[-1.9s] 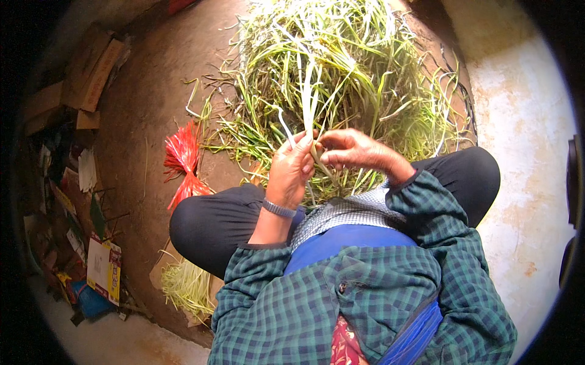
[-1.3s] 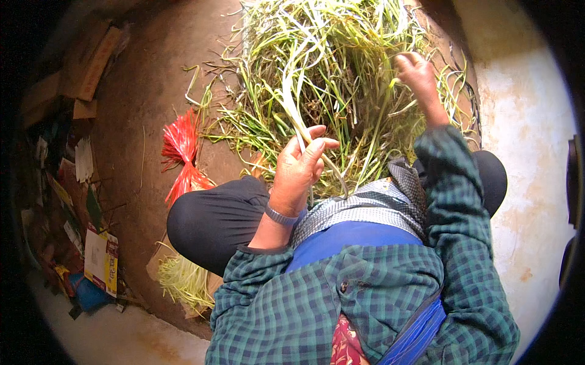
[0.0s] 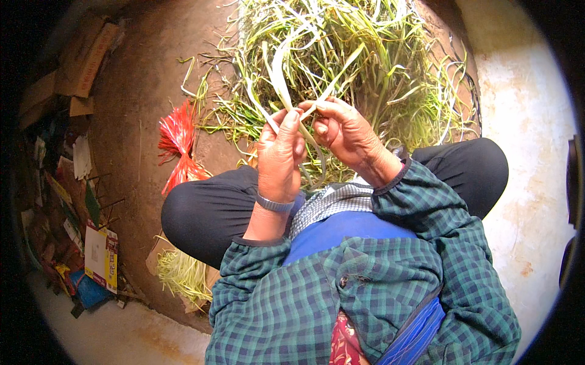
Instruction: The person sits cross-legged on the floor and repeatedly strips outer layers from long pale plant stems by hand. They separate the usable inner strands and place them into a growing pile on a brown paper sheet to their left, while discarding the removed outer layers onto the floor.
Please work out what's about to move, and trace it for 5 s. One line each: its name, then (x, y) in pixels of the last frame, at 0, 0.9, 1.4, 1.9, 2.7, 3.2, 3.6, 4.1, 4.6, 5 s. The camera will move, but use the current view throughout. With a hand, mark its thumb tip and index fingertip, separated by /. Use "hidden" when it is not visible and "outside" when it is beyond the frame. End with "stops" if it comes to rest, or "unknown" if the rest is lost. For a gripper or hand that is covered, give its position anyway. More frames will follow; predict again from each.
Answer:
bunch of pale peeled strands: (271, 123) (210, 119) (280, 123) (269, 116) (245, 115) (330, 130) (325, 130) (211, 111) (250, 109) (271, 114)
long pale green plant stem: (291, 109) (238, 110) (298, 104) (294, 96) (391, 90) (353, 98) (339, 102) (199, 41) hidden hidden
left hand: (290, 114)/(296, 111) (230, 103)/(240, 102) (307, 114)/(306, 109) (291, 109)/(296, 104) (254, 107)/(262, 107) (346, 140)/(360, 129) (334, 128)/(353, 134) (168, 83)/(193, 62) (252, 84)/(269, 71) (290, 96)/(299, 88)
right hand: (321, 102)/(313, 104) (389, 175)/(390, 173) (295, 101)/(292, 106) (296, 100)/(294, 101) unknown

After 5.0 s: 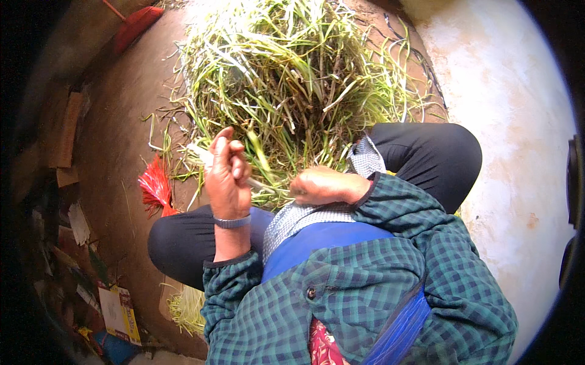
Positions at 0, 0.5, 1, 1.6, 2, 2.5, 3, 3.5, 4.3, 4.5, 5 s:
bunch of pale peeled strands: (208, 161) (206, 160) (214, 151) (236, 137) (243, 140) (237, 141) (227, 141) (248, 142) (233, 147) (214, 145) (260, 156)
long pale green plant stem: hidden (324, 78) (278, 133) (266, 133) (271, 135) (268, 143) (277, 167) (276, 130) (285, 133) (283, 136) (287, 130)
left hand: (220, 140)/(226, 130) (219, 143)/(225, 132) (233, 136)/(237, 127) (263, 134)/(263, 130) (268, 136)/(269, 132) (259, 131)/(260, 134) (248, 128)/(247, 130) (269, 134)/(271, 135) (249, 133)/(253, 133) (227, 131)/(232, 131) (284, 153)/(281, 140)
right hand: (299, 201)/(297, 195) (330, 84)/(335, 87) (285, 167)/(291, 164) (280, 162)/(280, 151) (281, 118)/(279, 121) (279, 144)/(275, 145) (305, 202)/(298, 198) (278, 125)/(276, 126) (282, 132)/(281, 135) (283, 136)/(282, 138) (287, 126)/(286, 128)

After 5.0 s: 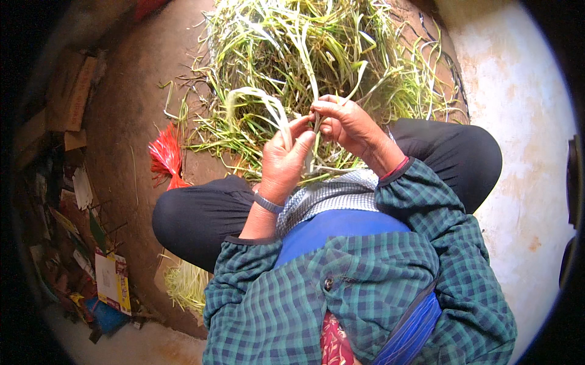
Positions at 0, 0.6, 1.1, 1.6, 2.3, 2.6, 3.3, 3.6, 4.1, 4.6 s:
bunch of pale peeled strands: (285, 132) (288, 139) (253, 127) (194, 125) (198, 127) (229, 133) (251, 162) (261, 169) (263, 169) (257, 159)
long pale green plant stem: (317, 109) (321, 92) (273, 117) (242, 122) (233, 126) (251, 126) (262, 131) (273, 119) (283, 113) (261, 103)
left hand: (311, 132)/(309, 119) (310, 157)/(317, 158) (272, 129)/(287, 132) (204, 110)/(216, 107) (207, 114)/(222, 108) (238, 123)/(252, 113) (268, 159)/(283, 159) (278, 168)/(292, 167) (280, 167)/(292, 168) (274, 160)/(286, 158)
right hand: (318, 105)/(316, 107) (345, 26)/(329, 23) (293, 129)/(283, 128) (347, 167)/(348, 165) (299, 162)/(291, 150) (290, 164)/(293, 165) (268, 97)/(258, 111) (248, 70)/(247, 73) outside (264, 140)/(267, 147)

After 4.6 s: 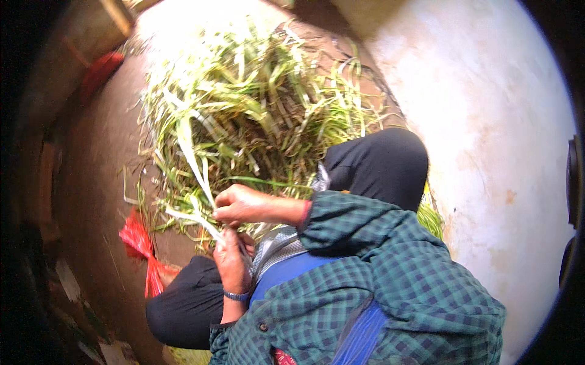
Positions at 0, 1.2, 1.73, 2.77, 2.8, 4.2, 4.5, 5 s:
bunch of pale peeled strands: (215, 233) (195, 223) (205, 219) (208, 206) (207, 206) (201, 217) (175, 230) (155, 251)
long pale green plant stem: hidden hidden (268, 121) (222, 174) (221, 175) (222, 177) (240, 161) (237, 178)
left hand: (229, 230)/(239, 224) (205, 210)/(207, 196) (219, 207)/(221, 196) (227, 194)/(224, 191) (225, 194)/(222, 192) (219, 205)/(217, 202) (189, 217)/(185, 211) (161, 237)/(158, 232)
right hand: (215, 215)/(219, 220) (302, 129)/(299, 123) (266, 140)/(273, 134) (242, 199)/(237, 191) (243, 197)/(237, 190) (230, 198)/(231, 199) (252, 177)/(258, 168) (250, 188)/(252, 185)

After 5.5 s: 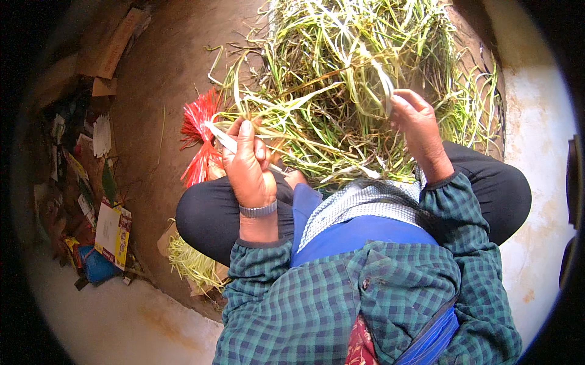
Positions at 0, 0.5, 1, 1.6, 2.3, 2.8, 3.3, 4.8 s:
bunch of pale peeled strands: (227, 141) (314, 131) (304, 124) (282, 128) (230, 136) (208, 150) (236, 139) (291, 128)
long pale green plant stem: (384, 87) (354, 103) (323, 107) (299, 109) (281, 117) (229, 124) (258, 116) (319, 131)
left hand: (245, 125)/(243, 117) (344, 136)/(343, 125) (333, 119)/(332, 117) (314, 118)/(316, 117) (250, 113)/(253, 115) (223, 124)/(229, 124) (260, 118)/(260, 119) (318, 124)/(324, 125)
right hand: (393, 99)/(387, 95) (363, 127)/(358, 123) (359, 130)/(359, 121) (334, 135)/(336, 125) (379, 127)/(384, 127) (438, 111)/(439, 106) (308, 140)/(301, 111) (326, 146)/(324, 150)

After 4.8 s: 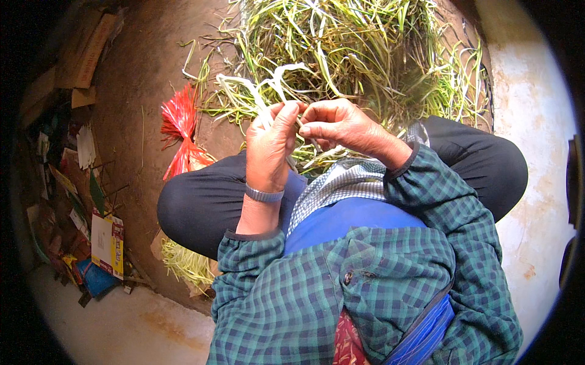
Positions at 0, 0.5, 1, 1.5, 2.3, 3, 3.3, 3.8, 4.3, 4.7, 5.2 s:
bunch of pale peeled strands: (264, 114) (258, 117) (253, 115) (215, 119) (234, 117) (268, 125) (294, 142) (283, 120) (263, 128) (268, 129) (269, 126)
long pale green plant stem: (294, 114) (292, 112) (288, 113) (268, 111) (284, 117) (293, 136) hidden hidden hidden hidden hidden
flat pale plant stem: hidden hidden hidden hidden (326, 76) (331, 80) (326, 81) (320, 95) (299, 96) (305, 96) (304, 96)
left hand: (293, 107)/(300, 108) (293, 108)/(286, 104) (287, 105)/(283, 104) (245, 95)/(238, 97) (262, 101)/(264, 97) (284, 119)/(299, 121) (319, 136)/(327, 134) (316, 113)/(313, 109) (294, 121)/(293, 116) (298, 120)/(297, 114) (298, 116)/(299, 112)
right hand: (303, 129)/(302, 133) (301, 124)/(302, 125) (308, 120)/(310, 118) (374, 125)/(372, 119) (313, 152)/(309, 146) (345, 109)/(344, 99) (339, 104)/(342, 99) (319, 127)/(328, 123) (308, 104)/(299, 106) (305, 108)/(302, 108) (307, 107)/(305, 108)

